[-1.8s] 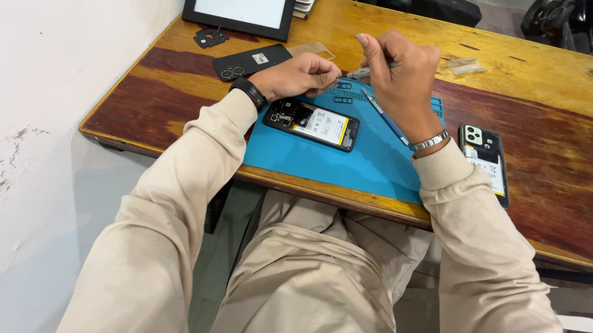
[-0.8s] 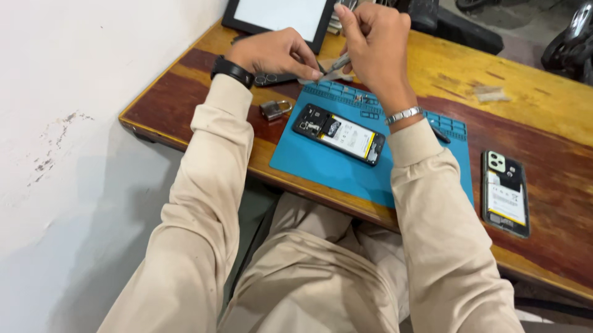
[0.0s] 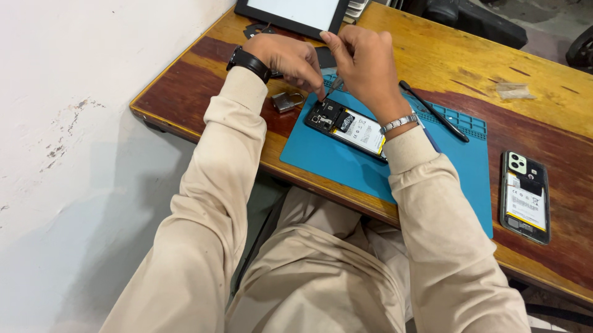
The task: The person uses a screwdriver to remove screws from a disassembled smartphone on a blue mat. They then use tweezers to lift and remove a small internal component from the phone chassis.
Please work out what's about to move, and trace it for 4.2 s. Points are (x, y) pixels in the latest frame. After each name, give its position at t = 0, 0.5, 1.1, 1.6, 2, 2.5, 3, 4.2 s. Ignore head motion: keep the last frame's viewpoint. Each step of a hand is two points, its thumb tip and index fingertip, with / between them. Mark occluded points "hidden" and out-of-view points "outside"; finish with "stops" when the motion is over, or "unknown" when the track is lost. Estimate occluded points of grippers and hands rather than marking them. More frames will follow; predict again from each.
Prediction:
grey precision screwdriver: (338, 81) (334, 84) (329, 84) (328, 87) (329, 90) (335, 80) (334, 84) (334, 86)
left hand: (317, 91)/(318, 98) (312, 90)/(318, 97) (304, 72)/(305, 78) (298, 67)/(305, 76) (306, 66)/(303, 73) (318, 65)/(312, 64) (326, 68)/(319, 62) (331, 69)/(331, 67)
right hand: (323, 34)/(341, 55) (316, 36)/(335, 55) (303, 44)/(319, 54) (305, 46)/(335, 58) (300, 58)/(337, 68) (338, 29)/(326, 49) (330, 31)/(326, 56) (322, 41)/(340, 61)

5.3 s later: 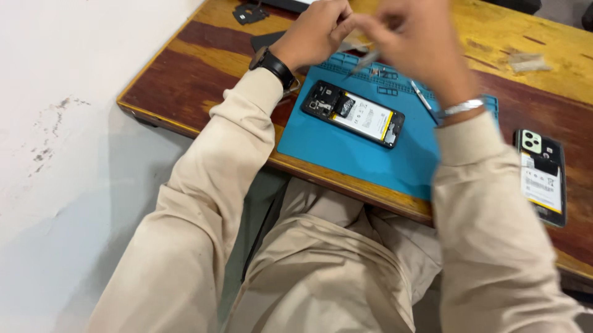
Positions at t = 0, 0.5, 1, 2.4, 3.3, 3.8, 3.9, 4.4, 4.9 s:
grey precision screwdriver: (370, 57) (439, 66) (429, 69) (450, 40) (449, 46) (386, 79) (376, 82) (363, 84) (347, 91)
left hand: (354, 24)/(346, 22) (387, 54)/(377, 54) (392, 51)/(380, 51) (391, 38)/(385, 48) (394, 53)/(389, 59) (365, 75)/(331, 93) (361, 83)/(334, 104) (348, 103)/(320, 107) (324, 112)/(322, 107)
right hand: (362, 24)/(377, 34) (432, 34)/(450, 53) (421, 38)/(440, 54) (473, 1)/(457, 12) (468, 3)/(457, 22) (389, 34)/(390, 54) (371, 38)/(373, 58) (347, 50)/(355, 68) (330, 58)/(342, 68)

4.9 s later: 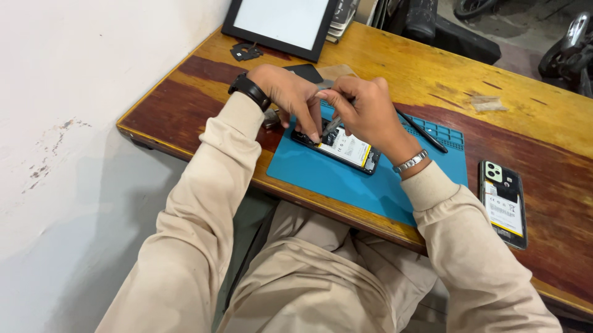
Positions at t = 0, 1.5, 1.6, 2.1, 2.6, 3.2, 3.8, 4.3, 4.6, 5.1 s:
grey precision screwdriver: (335, 123) (327, 120) (328, 117) (330, 119) (329, 121) (330, 131) (337, 118) (352, 103) (360, 95) (373, 82)
left hand: (314, 141)/(312, 136) (312, 99)/(306, 94) (313, 103)/(307, 95) (318, 101)/(307, 94) (320, 100)/(310, 97) (315, 94)/(307, 90) (319, 105)/(315, 98) (328, 94)/(324, 93) (333, 88)/(328, 84) (345, 77)/(337, 87)
right hand: (320, 94)/(330, 103) (304, 77)/(310, 96) (310, 72)/(307, 97) (311, 87)/(317, 99) (315, 83)/(319, 105) (308, 92)/(320, 98) (338, 73)/(331, 102) (296, 95)/(317, 112) (302, 99)/(324, 109) (396, 28)/(387, 60)

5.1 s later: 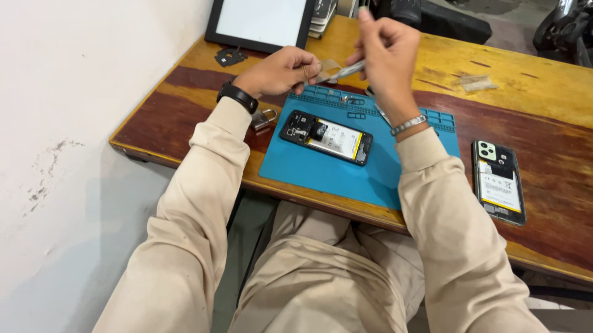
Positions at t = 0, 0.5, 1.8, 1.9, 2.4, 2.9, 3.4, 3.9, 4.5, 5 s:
grey precision screwdriver: (349, 70) (358, 58) (346, 69) (347, 68) (349, 65) (348, 67) (346, 68) (324, 93) (307, 111) (313, 108)
left hand: (321, 68)/(316, 79) (321, 64)/(316, 82) (316, 84)/(303, 100) (317, 83)/(304, 98) (315, 79)/(306, 94) (316, 80)/(306, 94) (317, 81)/(309, 93) (306, 80)/(299, 112) (308, 95)/(288, 129) (297, 115)/(288, 121)
right hand: (364, 13)/(360, 46) (380, 6)/(369, 35) (357, 19)/(354, 44) (361, 16)/(355, 42) (369, 12)/(360, 41) (367, 13)/(359, 41) (366, 13)/(360, 42) (322, 40)/(326, 64) (289, 68)/(297, 82) (297, 58)/(308, 83)

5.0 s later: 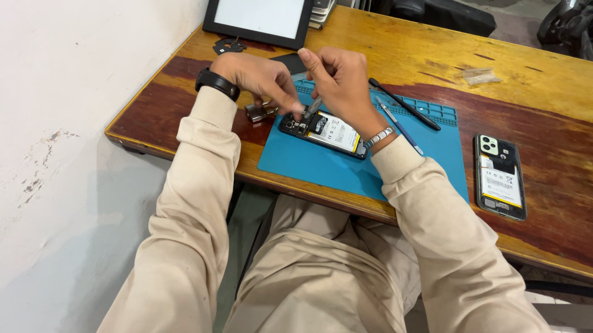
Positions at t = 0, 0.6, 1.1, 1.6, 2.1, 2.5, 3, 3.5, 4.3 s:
grey precision screwdriver: (316, 104) (324, 91) (327, 87) (315, 82) (313, 85) (314, 86) (328, 82) (317, 82) (316, 83)
left hand: (300, 111)/(291, 117) (293, 136)/(292, 127) (281, 106)/(282, 111) (258, 97)/(268, 105) (260, 99)/(273, 109) (265, 99)/(278, 109) (285, 98)/(290, 98) (263, 94)/(276, 97) (266, 94)/(280, 100)
right hand: (301, 53)/(311, 79) (312, 38)/(321, 70) (328, 31)/(327, 64) (330, 37)/(324, 63) (325, 43)/(318, 64) (322, 43)/(317, 64) (344, 25)/(338, 55) (332, 36)/(324, 61) (332, 35)/(325, 60)

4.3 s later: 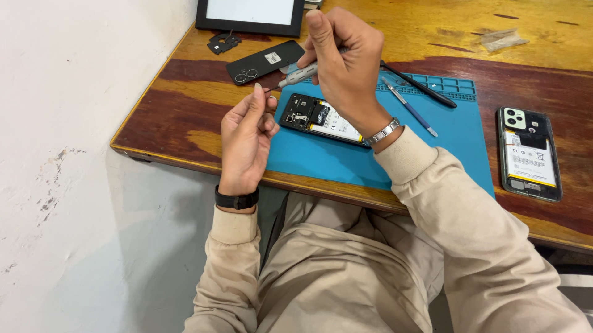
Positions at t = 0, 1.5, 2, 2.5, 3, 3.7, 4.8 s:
grey precision screwdriver: (304, 73) (303, 100) hidden hidden hidden (310, 103) (324, 80)
left hand: (256, 90)/(272, 94) (286, 104)/(289, 124) (252, 99)/(268, 95) (246, 102)/(259, 91) (247, 101)/(268, 96) (250, 103)/(277, 104) (266, 112)/(265, 95)
right hand: (314, 19)/(312, 47) (273, 58)/(297, 73) (269, 68)/(283, 89) (263, 91)/(291, 78) (270, 82)/(277, 81) (280, 76)/(292, 83) (307, 40)/(325, 52)

